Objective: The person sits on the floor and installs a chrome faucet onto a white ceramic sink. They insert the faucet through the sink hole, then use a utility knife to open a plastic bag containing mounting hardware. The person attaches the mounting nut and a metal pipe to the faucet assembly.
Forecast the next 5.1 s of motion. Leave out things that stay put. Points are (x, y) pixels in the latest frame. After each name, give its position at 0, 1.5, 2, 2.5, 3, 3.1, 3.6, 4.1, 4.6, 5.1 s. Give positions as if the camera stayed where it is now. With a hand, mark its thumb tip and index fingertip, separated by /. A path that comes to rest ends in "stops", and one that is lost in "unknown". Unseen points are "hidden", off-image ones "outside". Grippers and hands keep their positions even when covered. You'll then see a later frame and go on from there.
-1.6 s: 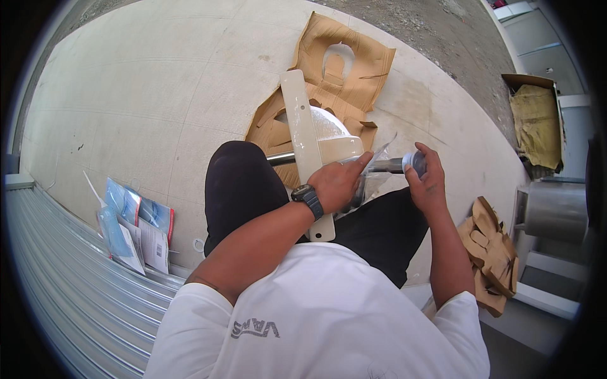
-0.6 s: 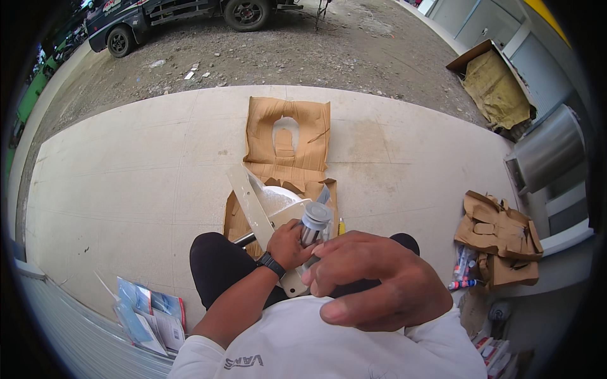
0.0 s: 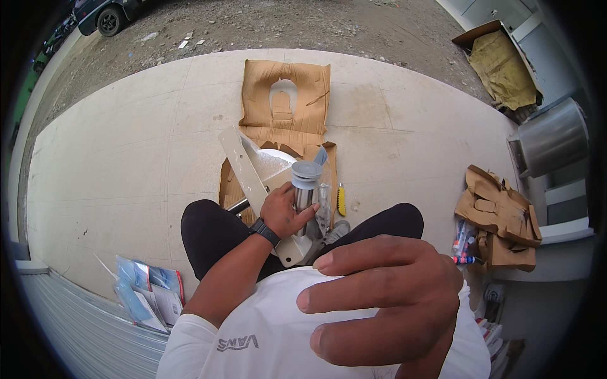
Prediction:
chrome drain pipe: (304, 196) (295, 195) (311, 187) (326, 202) (328, 199) (328, 199) (329, 200) (303, 206) (301, 210) (298, 212)
clear plastic bag of fittings with blue header: (323, 185) (371, 179) (361, 174) stops
chrome drain strainer flange: (306, 171) (285, 161) (301, 152) (289, 189) (287, 189) (288, 189) (289, 188) (297, 170) (294, 173) (290, 174)
left hand: (315, 207)/(304, 193) (308, 197)/(298, 184) (302, 191)/(288, 171) (295, 186)/(294, 175) (289, 181)/(293, 177) (290, 182)/(293, 178) (294, 183)/(292, 176) (304, 186)/(285, 161) (305, 191)/(284, 161) (302, 191)/(282, 160)
right hand: (322, 351)/(305, 366) (363, 171)/(370, 167) (305, 220)/(304, 208) (352, 192)/(339, 206) (347, 207)/(347, 197) (347, 207)/(344, 202) (347, 210)/(345, 199) (296, 224)/(302, 212) (305, 177)/(298, 170) (295, 174)/(296, 173)

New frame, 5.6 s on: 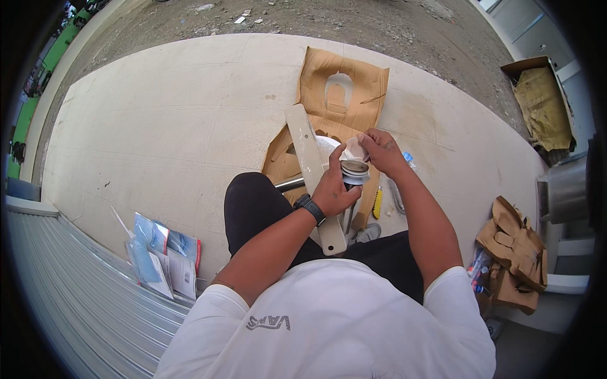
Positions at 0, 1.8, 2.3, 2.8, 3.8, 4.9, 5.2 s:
chrome drain pipe: (351, 199) (377, 195) (373, 193) (366, 205) (369, 197) stops
chrome drain strainer flange: (355, 168) (344, 176) (338, 178) (334, 185) (335, 184) (330, 181) (329, 181)
left hand: (357, 183)/(341, 143) (357, 176)/(345, 167) (342, 170)/(345, 165) (340, 175)/(337, 175) (342, 183)/(342, 178) (336, 175)/(335, 175) (336, 175)/(335, 177)
right hand: (361, 137)/(362, 147) (405, 193)/(390, 201) (395, 201)/(391, 201) (381, 201)/(376, 210) (393, 191)/(385, 203) (394, 195)/(386, 197) (391, 196)/(385, 198)

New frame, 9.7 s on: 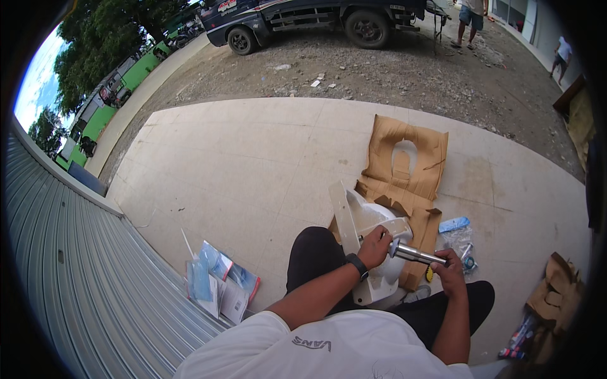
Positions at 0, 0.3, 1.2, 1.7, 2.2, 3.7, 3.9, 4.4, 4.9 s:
chrome drain pipe: (418, 255) (418, 256) (419, 255) (420, 255) (419, 256) (410, 278) (408, 271) stops
left hand: (390, 236)/(388, 235) (394, 239)/(388, 237) (395, 238)/(387, 237) (396, 240)/(387, 238) (398, 242)/(389, 238) (400, 246)/(401, 245) (397, 243)/(396, 244) (399, 248)/(397, 246) (401, 252)/(397, 249)
right hand: (435, 259)/(436, 256) (436, 259)/(435, 263) (435, 261)/(437, 257) (436, 262)/(439, 256) (441, 254)/(436, 260) (415, 278)/(403, 287) (410, 278)/(412, 275) (404, 284)/(408, 280) (399, 279)/(409, 270)

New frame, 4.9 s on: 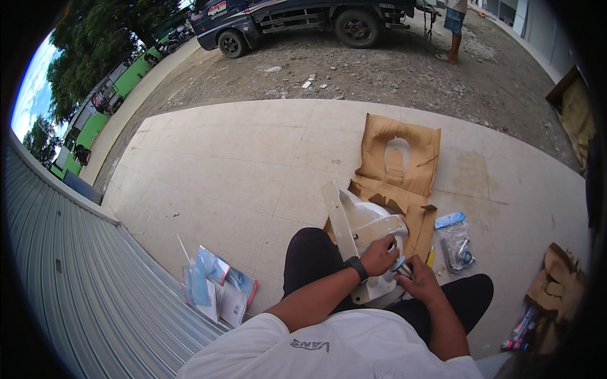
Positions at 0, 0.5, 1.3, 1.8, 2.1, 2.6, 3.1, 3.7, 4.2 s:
left hand: (397, 249)/(393, 247) (399, 254)/(393, 246) (401, 262)/(394, 250) (402, 265)/(399, 259) (402, 260)/(397, 257) (398, 254)/(394, 254) stops

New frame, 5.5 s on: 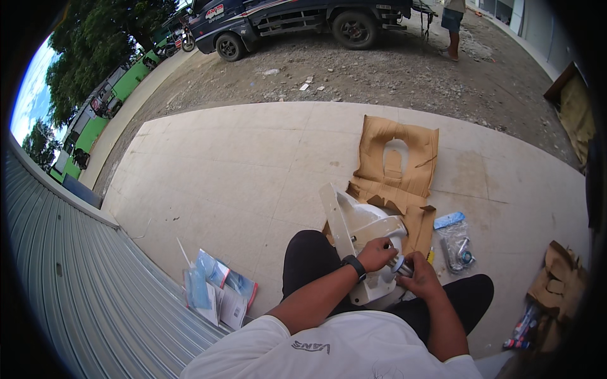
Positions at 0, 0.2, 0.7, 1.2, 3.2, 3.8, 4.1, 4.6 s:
chrome drain pipe: (406, 269) (410, 281) (422, 256) (427, 253) (420, 255) (416, 253) (416, 251) (431, 244)
chrome drain strainer flange: (390, 248) (389, 250) (386, 243) (391, 247) (380, 246) (376, 245) (372, 248) (386, 246)
left hand: (397, 250)/(390, 251) (398, 253)/(393, 255) (398, 246)/(392, 243) (403, 252)/(402, 247) (392, 248)/(390, 245) (390, 246)/(388, 243) (387, 243)/(383, 242) (385, 239)/(382, 239)
right hand: (398, 278)/(407, 262) (401, 281)/(403, 272) (444, 250)/(442, 260) (450, 246)/(450, 250) (444, 251)/(439, 254) (442, 245)/(437, 256) (437, 256)/(439, 246) (442, 248)/(443, 244)

